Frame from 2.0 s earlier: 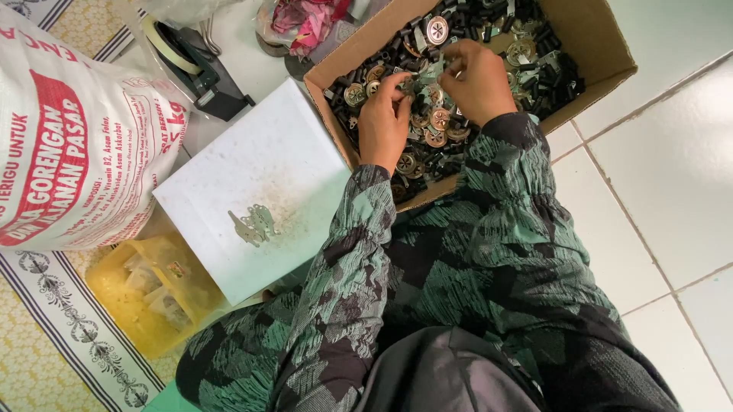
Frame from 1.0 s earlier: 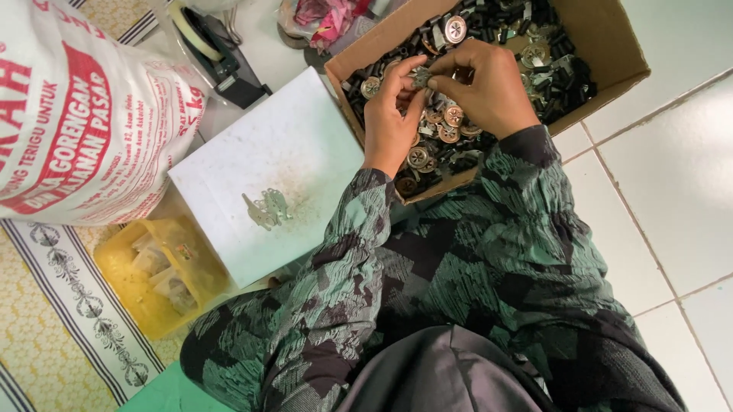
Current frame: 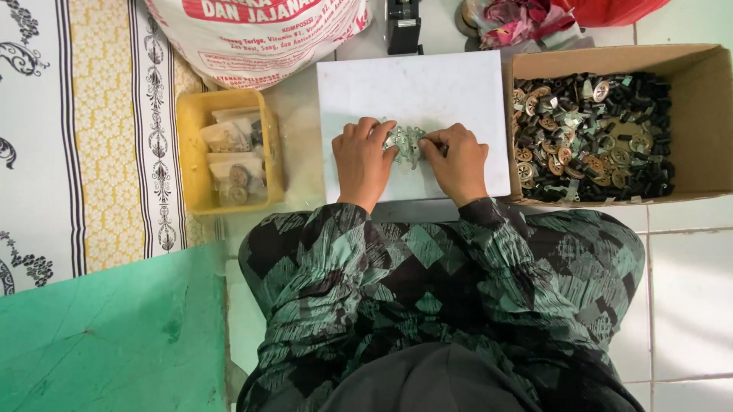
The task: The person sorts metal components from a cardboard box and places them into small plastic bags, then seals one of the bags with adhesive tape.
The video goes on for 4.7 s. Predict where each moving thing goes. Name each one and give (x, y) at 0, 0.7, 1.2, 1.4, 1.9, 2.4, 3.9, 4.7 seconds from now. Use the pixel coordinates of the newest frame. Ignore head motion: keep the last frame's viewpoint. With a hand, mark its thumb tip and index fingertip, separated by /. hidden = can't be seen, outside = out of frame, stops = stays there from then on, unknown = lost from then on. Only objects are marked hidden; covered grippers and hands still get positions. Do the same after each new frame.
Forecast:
left hand: (394, 148)/(391, 127) (407, 150)/(402, 124) (409, 153)/(405, 129) (416, 142)/(409, 114) (592, 122)/(607, 94) (551, 137)/(572, 115) (574, 105)/(577, 104) (567, 104)/(580, 94)
right hand: (424, 142)/(428, 143) (428, 145)/(427, 129) (426, 151)/(424, 135) (458, 146)/(457, 124) (641, 110)/(642, 104) (575, 150)/(569, 144) (549, 174)/(556, 154) (546, 164)/(516, 146)

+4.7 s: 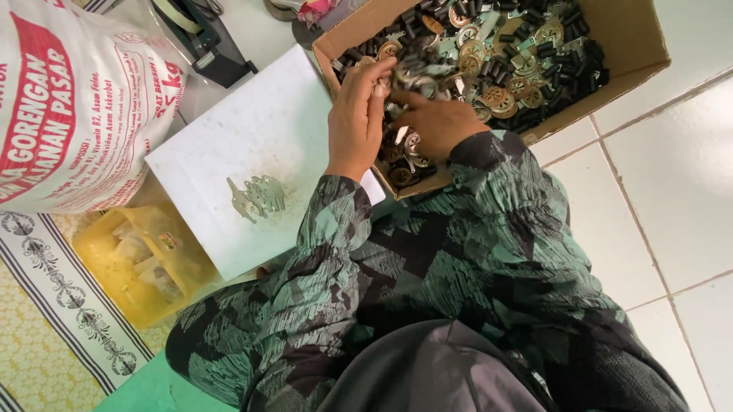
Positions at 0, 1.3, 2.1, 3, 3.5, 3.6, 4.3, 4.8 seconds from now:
left hand: (378, 86)/(391, 62) (402, 129)/(427, 77) (401, 127)/(419, 114) (415, 130)/(460, 116) (407, 119)/(416, 118) (409, 118)/(416, 120) (402, 110)/(421, 95) (419, 121)/(424, 117)
right hand: (424, 139)/(387, 130) (448, 122)/(444, 75) (463, 98)/(443, 77) (492, 74)/(477, 61) (452, 116)/(438, 86) (448, 119)/(439, 95) (435, 127)/(437, 123) (501, 80)/(497, 56)

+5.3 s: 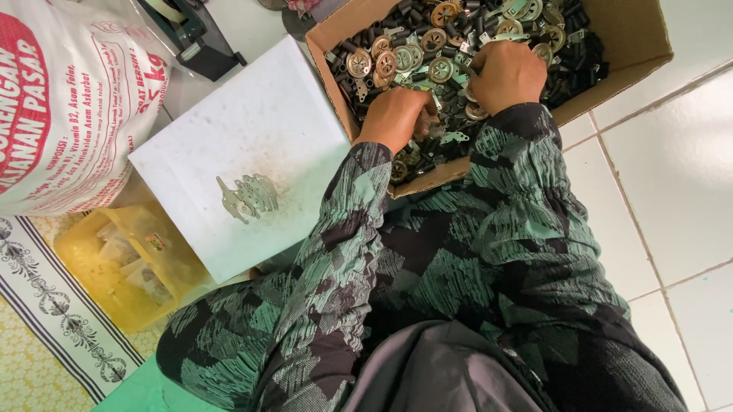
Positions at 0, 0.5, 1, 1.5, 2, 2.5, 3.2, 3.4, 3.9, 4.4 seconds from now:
flat silver metal plate: hidden (461, 43) (440, 43) (304, 197) (250, 191) (249, 185) (254, 186) stops
left hand: (419, 122)/(431, 117) (417, 79)/(418, 54) (432, 64)/(433, 33) (305, 207)/(297, 187) (225, 208)/(200, 192) (251, 195)/(225, 181) (210, 224)/(197, 192) (320, 157)/(312, 121) (390, 120)/(396, 124) (384, 95)/(385, 76)
right hand: (487, 79)/(480, 80) (473, 21)/(460, 24) (451, 45)/(452, 32) (302, 191)/(308, 177) (243, 175)/(250, 168) (246, 178)/(245, 164) (336, 79)/(336, 76) (431, 35)/(433, 26) (428, 113)/(433, 122) (435, 82)/(437, 84)

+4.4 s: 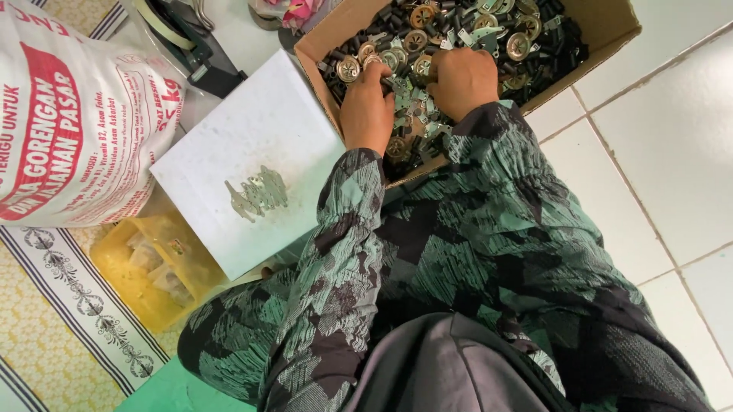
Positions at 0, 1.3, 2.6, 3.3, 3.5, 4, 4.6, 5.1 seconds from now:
rounded silver metal plate: hidden hidden hidden (401, 54) (404, 57) (381, 55) (170, 228) (184, 225)
flat silver metal plate: hidden hidden hidden (413, 48) (413, 50) outside (394, 49) (243, 198)
left hand: (388, 95)/(387, 76) (389, 89)/(395, 83) (386, 98)/(394, 93) (398, 67)/(402, 60) (401, 69)/(402, 63) (379, 68)/(372, 51) (177, 234)/(154, 218) (198, 228)/(183, 219)
right hand: (435, 80)/(437, 82) (424, 73)/(419, 73) (439, 62)/(439, 63) (411, 67)/(414, 56) (410, 67)/(414, 59) (480, 7)/(483, 5) (376, 87)/(379, 54) (228, 206)/(229, 199)

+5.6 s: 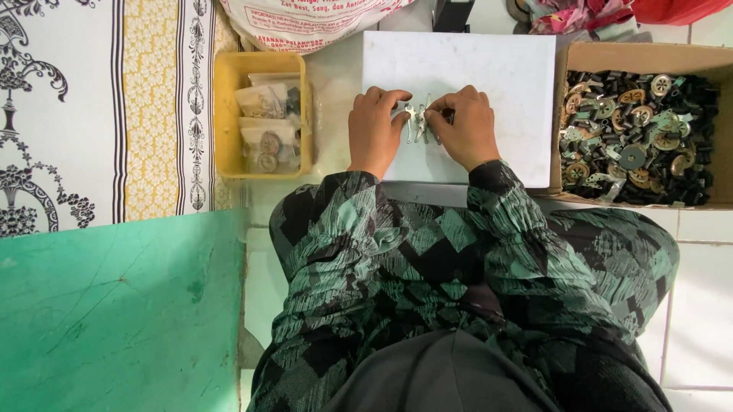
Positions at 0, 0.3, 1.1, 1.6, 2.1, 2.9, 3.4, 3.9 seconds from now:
rounded silver metal plate: (403, 109) (407, 111) (416, 118) stops
flat silver metal plate: (426, 118) (422, 117) (472, 126) stops
left hand: (405, 114)/(406, 98) (418, 134)/(406, 97) (413, 99)/(418, 84) (668, 105)/(663, 104) (558, 124)/(565, 122) (547, 122)/(547, 129) (579, 120)/(585, 112) (585, 109)/(597, 103)
right hand: (431, 114)/(433, 115) (427, 113)/(430, 111) outside (708, 119)/(727, 112) (586, 144)/(577, 121) (590, 144)/(575, 131) (598, 121)/(593, 117) (617, 113)/(613, 111)

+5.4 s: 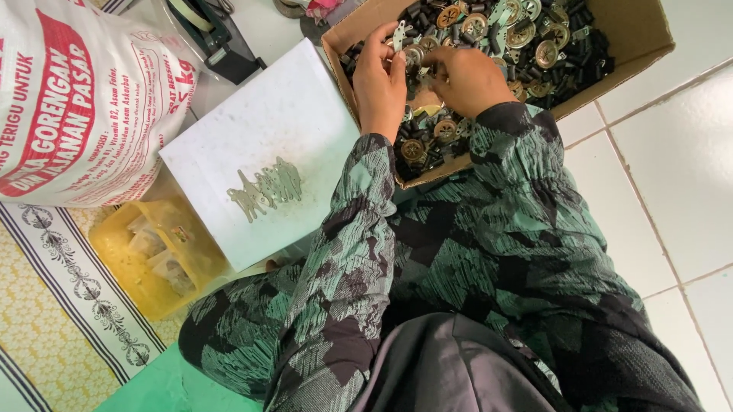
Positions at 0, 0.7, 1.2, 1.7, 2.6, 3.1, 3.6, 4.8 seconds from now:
flat silver metal plate: (397, 37) (425, 46) (428, 49) (424, 68) (293, 174) (288, 181) (287, 185) (272, 184)
left hand: (398, 53)/(395, 26) (422, 63)/(418, 33) (426, 66)/(424, 39) (425, 85)/(421, 54) (304, 229)/(284, 206) (309, 227)/(289, 203) (231, 219)/(215, 201) (201, 252)/(205, 253)
right hand: (431, 78)/(425, 60) (434, 47)/(438, 36) (432, 45)/(433, 42) (428, 61)/(430, 62) (289, 173)/(295, 163) (290, 181)/(285, 168) (296, 189)/(287, 173) (271, 175)/(277, 168)

